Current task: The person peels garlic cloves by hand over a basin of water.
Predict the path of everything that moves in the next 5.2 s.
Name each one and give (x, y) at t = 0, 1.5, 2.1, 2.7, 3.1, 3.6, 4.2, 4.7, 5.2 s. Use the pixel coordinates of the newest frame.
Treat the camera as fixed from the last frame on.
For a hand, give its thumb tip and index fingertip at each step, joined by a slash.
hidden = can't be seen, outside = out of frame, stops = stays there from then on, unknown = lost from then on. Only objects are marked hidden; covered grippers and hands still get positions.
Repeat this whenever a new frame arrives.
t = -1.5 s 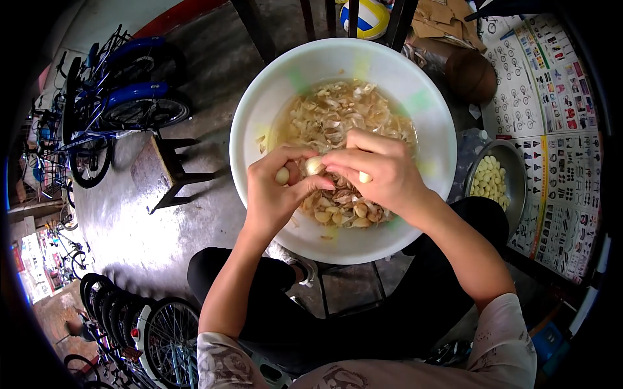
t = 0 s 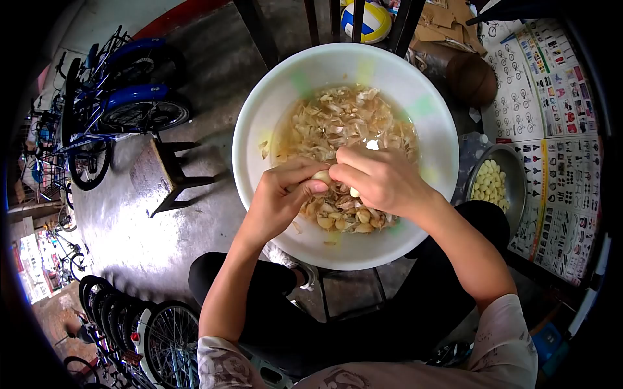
plump garlic clove: (322, 178) (318, 171) (317, 161) (328, 167) (320, 164) (307, 151) (330, 170) (325, 167) (324, 165)
handful of peeled garlic cloves: (354, 192) (349, 184) (371, 154) (362, 164) (357, 166) (365, 155) (355, 177) (362, 178) (364, 176)
left hand: (326, 185)/(330, 170) (325, 176)/(324, 164) (319, 165)/(322, 149) (330, 177)/(329, 151) (323, 172)/(325, 156) (299, 152)/(312, 144) (328, 171)/(329, 161) (320, 165)/(322, 159) (312, 156)/(326, 158)
right hand: (347, 176)/(345, 173) (341, 175)/(331, 166) (335, 164)/(336, 156) (336, 167)/(335, 162) (345, 166)/(344, 161) (336, 168)/(343, 136) (331, 181)/(344, 160) (335, 175)/(349, 168) (335, 171)/(350, 166)

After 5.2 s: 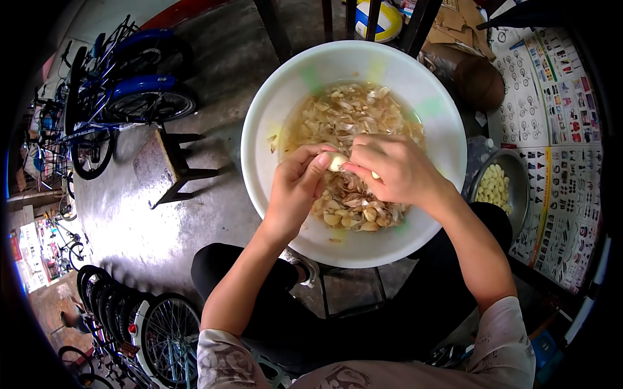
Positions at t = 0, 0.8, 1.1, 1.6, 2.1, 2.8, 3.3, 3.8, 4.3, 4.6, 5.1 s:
plump garlic clove: (336, 161) (318, 147) (331, 155) (328, 161) (328, 165) (330, 146) (322, 151) (320, 150) (329, 154) (327, 156) (326, 160)
handful of peeled garlic cloves: (376, 174) (385, 149) (373, 168) (375, 154) (390, 165) (399, 154) (390, 155) (384, 162) (366, 186) stops
small peeled garlic clove: hidden hidden hidden hidden (310, 193) (308, 186) (306, 184) (304, 182) (302, 180) (299, 183) (295, 188)
left hand: (324, 152)/(337, 155) (304, 145)/(323, 140) (321, 157)/(333, 153) (320, 158)/(337, 159) (322, 160)/(340, 168) (317, 152)/(334, 132) (313, 156)/(327, 137) (316, 153)/(324, 135) (338, 162)/(337, 139) (325, 157)/(328, 147) (329, 164)/(326, 150)
right hand: (346, 167)/(362, 163) (352, 147)/(356, 140) (336, 166)/(334, 144) (339, 151)/(331, 146) (350, 165)/(343, 152) (366, 150)/(353, 151) (350, 154)/(343, 159) (352, 154)/(350, 168) (343, 174)/(347, 174) stops

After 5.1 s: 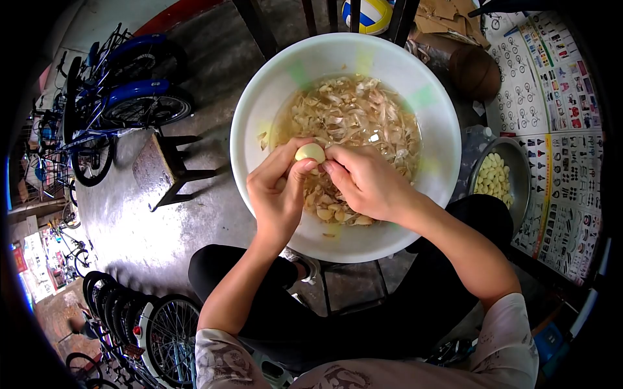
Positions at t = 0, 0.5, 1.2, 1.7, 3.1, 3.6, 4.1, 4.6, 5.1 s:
plump garlic clove: (310, 154) (308, 155) (306, 152) (295, 147) (314, 155) (321, 159) (326, 169) (328, 171) (303, 153)
handful of peeled garlic cloves: (350, 174) (349, 171) (363, 167) (369, 144) (366, 158) (375, 157) (366, 166) (371, 163) (389, 120)
left hand: (313, 157)/(310, 143) (303, 157)/(310, 150) (295, 151)/(310, 140) (283, 141)/(300, 137) (300, 151)/(321, 144) (309, 154)/(333, 159) (311, 158)/(334, 172) (314, 160)/(335, 176) (300, 145)/(315, 145)
right hand: (328, 167)/(331, 170) (319, 175)/(331, 174) (346, 163)/(352, 167) (341, 138)/(342, 140) (335, 148)/(331, 140) (338, 151)/(332, 144) (333, 163)/(332, 159) (337, 163)/(333, 159) (368, 122)/(363, 115)

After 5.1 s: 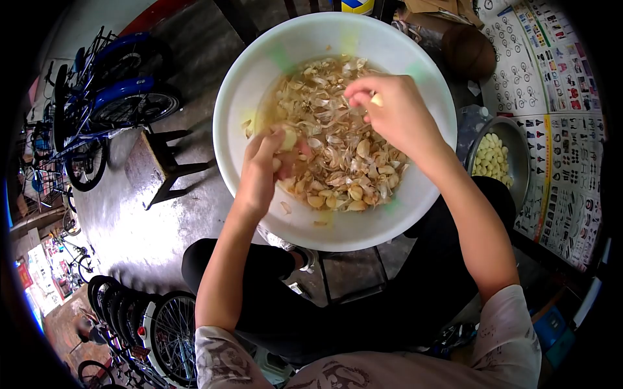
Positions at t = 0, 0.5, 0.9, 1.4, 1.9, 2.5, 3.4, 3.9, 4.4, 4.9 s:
plump garlic clove: (286, 139) (285, 129) (328, 130) (403, 73) (410, 68) (403, 72) (412, 71) hidden hidden hidden
handful of peeled garlic cloves: (377, 99) (380, 86) (383, 76) (386, 63) (391, 60) (384, 62) (393, 63) (369, 84) (384, 61) (368, 71)
slender garlic clove: hidden hidden hidden hidden hidden hidden (326, 70) (334, 68) (350, 61) (336, 83)
left hand: (283, 131)/(299, 130) (296, 128)/(289, 134) (331, 130)/(326, 113) (310, 119)/(295, 86) (291, 90)/(283, 85) (327, 87)/(332, 73) (321, 79)/(332, 64) (323, 79)/(329, 64) (304, 78)/(312, 55) (278, 91)/(278, 85)
right hand: (354, 103)/(348, 95) (323, 122)/(322, 130) (326, 94)/(301, 105) (398, 38)/(382, 40) (402, 35)/(390, 37) (394, 39)/(380, 43) (401, 35)/(386, 39) (348, 68)/(347, 78) (358, 53)/(359, 53) (340, 79)/(340, 71)

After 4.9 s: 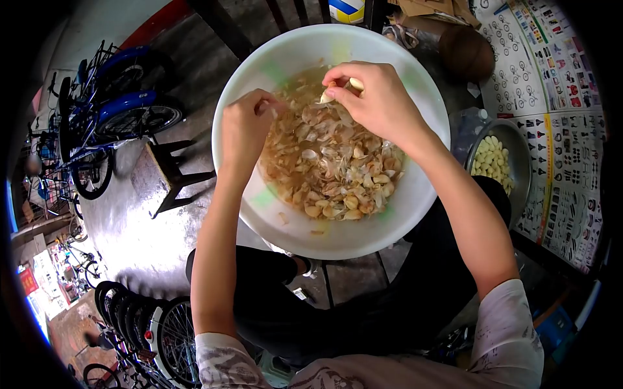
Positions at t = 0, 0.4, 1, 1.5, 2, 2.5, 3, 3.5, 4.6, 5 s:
handful of peeled garlic cloves: (356, 84) (346, 92) (342, 94) (340, 101) (343, 100) (344, 100) (344, 98) (346, 96) (350, 101) (365, 86)
slender garlic clove: (326, 97) (319, 108) (317, 110) (315, 118) (317, 118) (318, 118) (319, 117) (321, 112) (323, 120) (335, 101)
left hand: (273, 106)/(273, 100) (260, 117)/(265, 102) (276, 147)/(277, 108) (281, 143)/(280, 131) (279, 134)/(284, 121) (274, 98)/(280, 106) (263, 96)/(269, 106) (314, 90)/(321, 62) (286, 140)/(294, 128) (291, 145)/(290, 136)
right hand: (330, 93)/(329, 86) (323, 103)/(323, 96) (322, 105)/(320, 100) (320, 111)/(318, 106) (322, 110)/(321, 101) (323, 110)/(320, 106) (325, 110)/(321, 104) (326, 106)/(322, 97) (330, 113)/(327, 107) (343, 94)/(339, 90)

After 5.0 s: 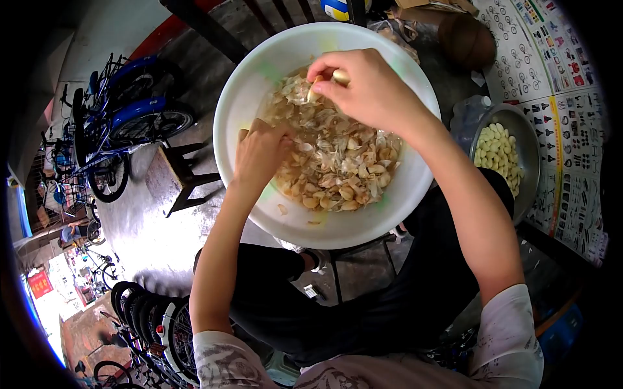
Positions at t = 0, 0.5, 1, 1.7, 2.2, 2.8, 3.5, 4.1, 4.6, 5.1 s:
handful of peeled garlic cloves: (341, 76) (342, 94) (342, 109) (342, 97) hidden hidden hidden hidden hidden hidden
slender garlic clove: (313, 93) (326, 105) (325, 126) (324, 113) (324, 106) (315, 111) (312, 105) (329, 86) (333, 82) (335, 82)
left hand: (286, 140)/(286, 132) (305, 152)/(305, 152) (307, 174)/(306, 167) (311, 145)/(292, 106) (290, 148)/(294, 128) (280, 165)/(276, 161) (279, 95)/(279, 78) (350, 124)/(334, 93) (333, 104)/(333, 101) (330, 96)/(332, 89)
right hand: (319, 86)/(316, 82) (327, 95)/(333, 94) (324, 118)/(331, 117) (325, 106)/(330, 107) (324, 97)/(327, 96) (315, 100)/(317, 100) (315, 104)/(317, 101) (330, 74)/(331, 73) (334, 71)/(336, 71) (336, 72)/(336, 71)

